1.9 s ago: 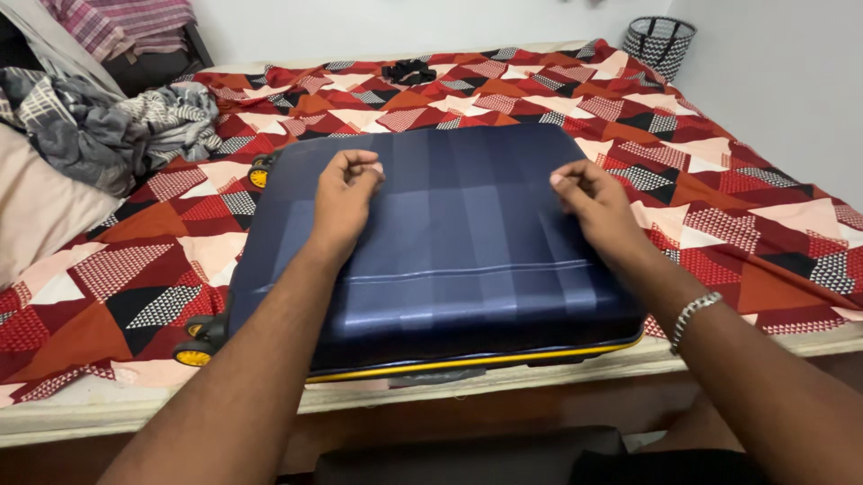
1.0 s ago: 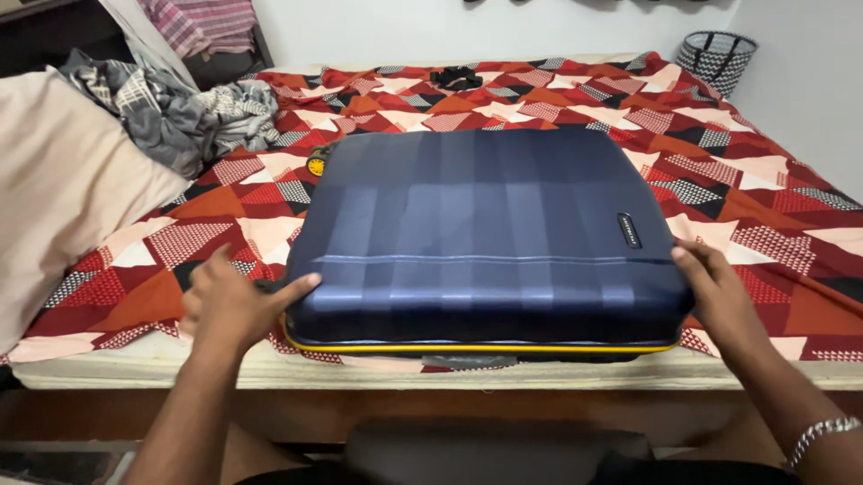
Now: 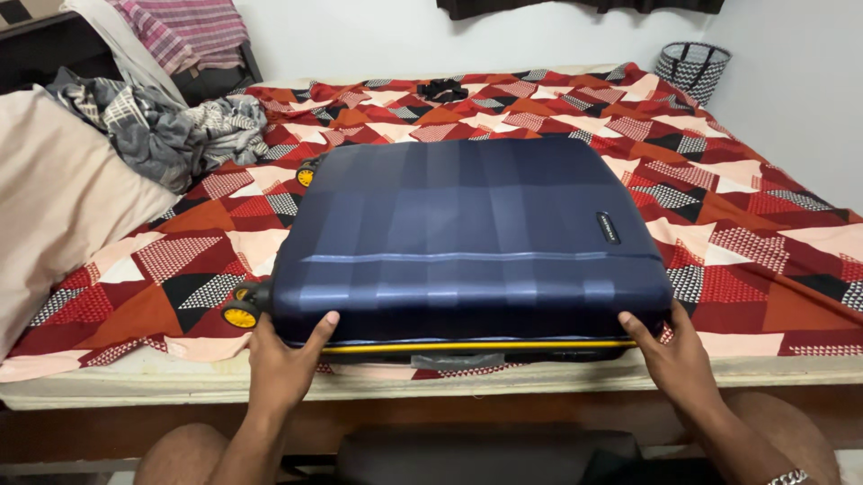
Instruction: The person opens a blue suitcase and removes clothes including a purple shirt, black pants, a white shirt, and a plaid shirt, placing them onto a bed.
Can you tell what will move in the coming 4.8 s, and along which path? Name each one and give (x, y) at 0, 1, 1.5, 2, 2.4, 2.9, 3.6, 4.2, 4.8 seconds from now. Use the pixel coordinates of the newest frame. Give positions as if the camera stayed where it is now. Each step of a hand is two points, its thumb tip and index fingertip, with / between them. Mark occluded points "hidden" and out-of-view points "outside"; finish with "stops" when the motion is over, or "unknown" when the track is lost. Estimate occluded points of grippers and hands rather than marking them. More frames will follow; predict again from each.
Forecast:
blue suitcase with yellow trim: (465, 247) (464, 259) (436, 246) (439, 154) (451, 148) (451, 169) stops
black strap with buckle half: hidden hidden hidden (429, 234) (429, 234) (429, 234) (436, 220) (439, 206) (414, 190)
black strap with buckle half: hidden hidden hidden (488, 227) (488, 227) (488, 227) (478, 226) (478, 215) (522, 180)
left hand: (333, 317)/(290, 312) (281, 314)/(258, 336) (218, 251)/(237, 268) (204, 48)/(237, 59) outside (412, 158)/(407, 136) (451, 235)/(445, 220) (457, 229)/(454, 217) (426, 206)/(433, 209)
right hand: (625, 311)/(642, 290) (689, 289)/(679, 295) (688, 239)/(668, 263) (751, 113)/(712, 131) outside (544, 81)/(530, 75) (478, 229)/(476, 221) (480, 223)/(469, 219) (514, 184)/(508, 187)

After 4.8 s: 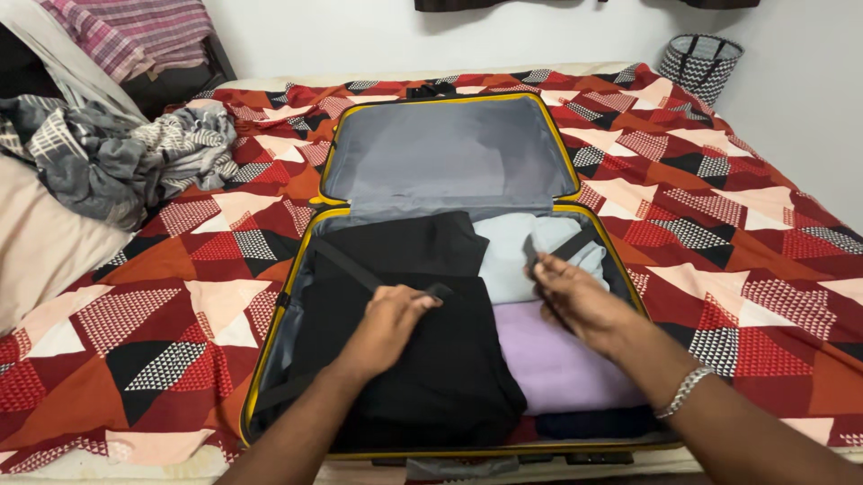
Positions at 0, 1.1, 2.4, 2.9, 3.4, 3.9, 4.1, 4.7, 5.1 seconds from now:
folded purple shirt: (560, 361) (560, 361) (608, 359) (679, 339) (786, 329) (728, 292) (756, 283) outside outside
black strap with buckle half: (411, 296) (235, 362) stops
black strap with buckle half: (546, 267) (678, 341) stops
left hand: (425, 302)/(434, 300) (224, 308)/(217, 301) (574, 391)/(589, 349) (650, 374)/(644, 334) (701, 236)/(640, 233) (803, 277)/(741, 241) (811, 250)/(749, 232) (783, 230)/(810, 275) outside/(812, 314)
right hand: (536, 269)/(527, 270) (759, 305)/(746, 315) (678, 359)/(649, 396) (683, 324)/(599, 328) outside/(766, 306) (786, 315)/(718, 312) (837, 325)/(722, 315) outside outside

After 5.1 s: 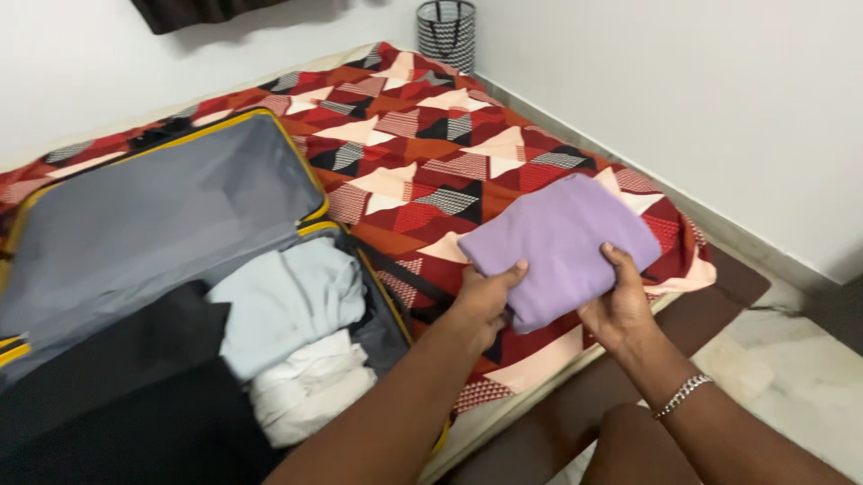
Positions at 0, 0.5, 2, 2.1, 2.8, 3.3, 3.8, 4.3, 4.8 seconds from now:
folded purple shirt: (560, 249) (554, 279) (500, 323) stops
folded black sweatshirt: (148, 438) (148, 438) (148, 438) (148, 438) (195, 451) (176, 453) (140, 434) (92, 446) outside
left hand: (526, 261)/(497, 254) (527, 307)/(489, 284) (242, 447)/(230, 418) (231, 471)/(217, 435) outside outside outside outside outside
right hand: (605, 245)/(578, 234) (599, 280)/(603, 286) (287, 392)/(321, 376) (261, 394)/(300, 382) outside/(217, 474) outside (62, 461)/outside outside outside

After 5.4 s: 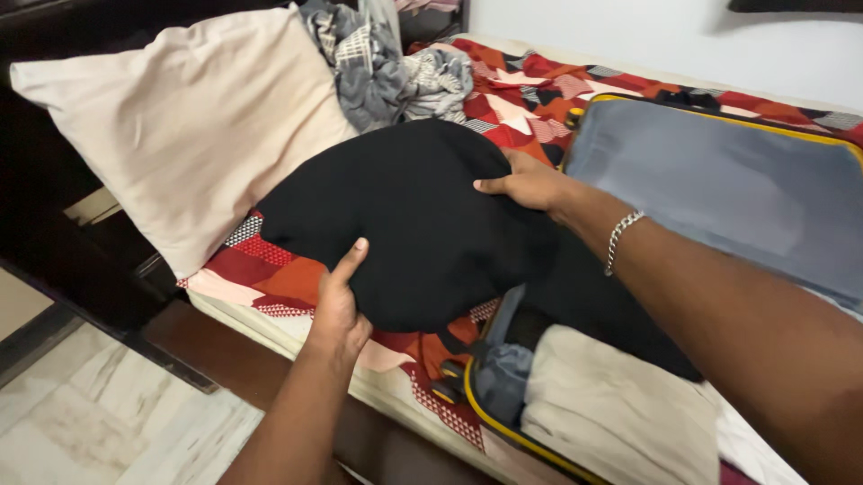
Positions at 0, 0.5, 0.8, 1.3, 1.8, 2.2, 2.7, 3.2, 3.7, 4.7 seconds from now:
folded black sweatshirt: (411, 226) (389, 240) (398, 246) (378, 228) (381, 268) stops
folded black pants: (607, 303) (607, 303) (607, 303) (607, 303) (607, 303) (607, 303) (607, 303) (607, 303) (663, 324) (682, 318)
black strap with buckle half: (448, 320) (448, 320) (448, 320) (445, 315) (460, 311) (499, 321) (539, 302) (507, 285) (507, 285) hidden
left hand: (364, 242)/(374, 227) (359, 250)/(343, 250) (364, 253)/(335, 276) (432, 248)/(413, 204) (428, 266)/(416, 232) (456, 311)/(447, 276) (564, 305)/(557, 285) (623, 369)/(587, 339) (613, 317)/(595, 334) (644, 325)/(624, 314)
right hand: (477, 185)/(473, 169) (432, 193)/(434, 162) (438, 210)/(440, 178) (474, 288)/(476, 261) (470, 312)/(465, 297) (528, 321)/(514, 300) (644, 362)/(647, 347) (813, 390)/(802, 394) outside/(844, 458) (740, 328)/(755, 311)

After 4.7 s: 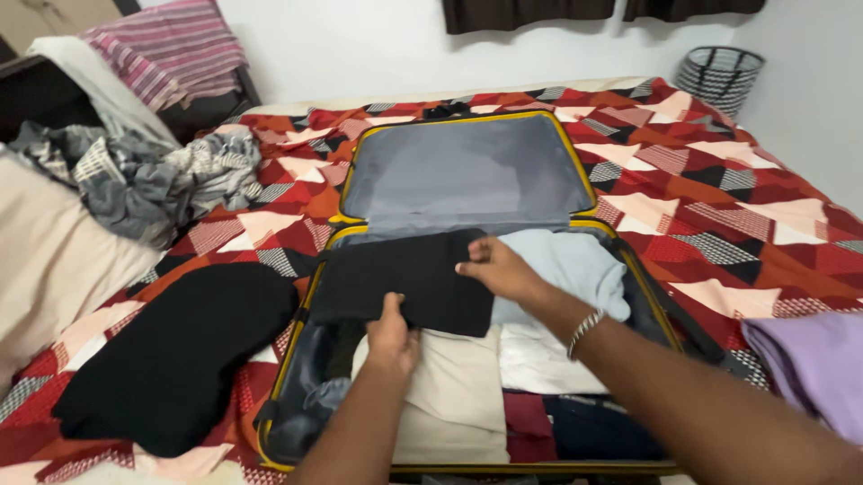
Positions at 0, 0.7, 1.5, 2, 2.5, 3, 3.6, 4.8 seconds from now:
folded black pants: (405, 280) (407, 301) (449, 278) (373, 287) (231, 298) (158, 332) (148, 305) (158, 328)
left hand: (400, 296)/(394, 294) (406, 343)/(405, 322) (371, 292)/(413, 275) (260, 294)/(303, 263) (177, 333)/(202, 291) outside/(51, 343) (89, 358)/(57, 341) (143, 366)/(46, 367)
right hand: (458, 267)/(472, 248) (393, 274)/(402, 234) (435, 210)/(437, 217) (446, 152)/(386, 227) (339, 269)/(319, 281) (260, 277)/(244, 257) (200, 250)/(200, 215) (188, 304)/(197, 265)

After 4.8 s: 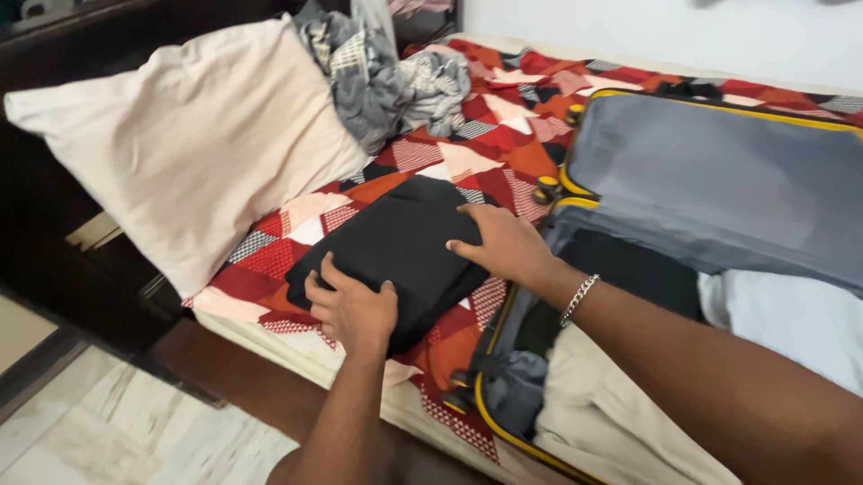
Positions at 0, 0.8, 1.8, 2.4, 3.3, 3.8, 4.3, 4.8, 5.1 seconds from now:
folded black pants: (398, 253) (401, 273) stops
folded cream garment: (627, 418) (635, 410) (679, 447) (759, 460) (634, 346) (418, 247) (378, 236) (384, 238) (357, 247)
left hand: (388, 288)/(322, 258) (587, 383)/(528, 356) (651, 439)/(601, 417) (755, 415)/(741, 379) (563, 295)/(543, 254) (374, 217)/(374, 174) (347, 216)/(332, 182) (361, 206)/(341, 172) (484, 209)/(473, 187)
right hand: (450, 248)/(463, 210) (720, 333)/(726, 332) (726, 474)/(759, 457) (810, 439)/(717, 431) (676, 318)/(701, 261) (468, 242)/(490, 200) (418, 243)/(453, 227) (442, 242)/(479, 232) (546, 219)/(554, 224)

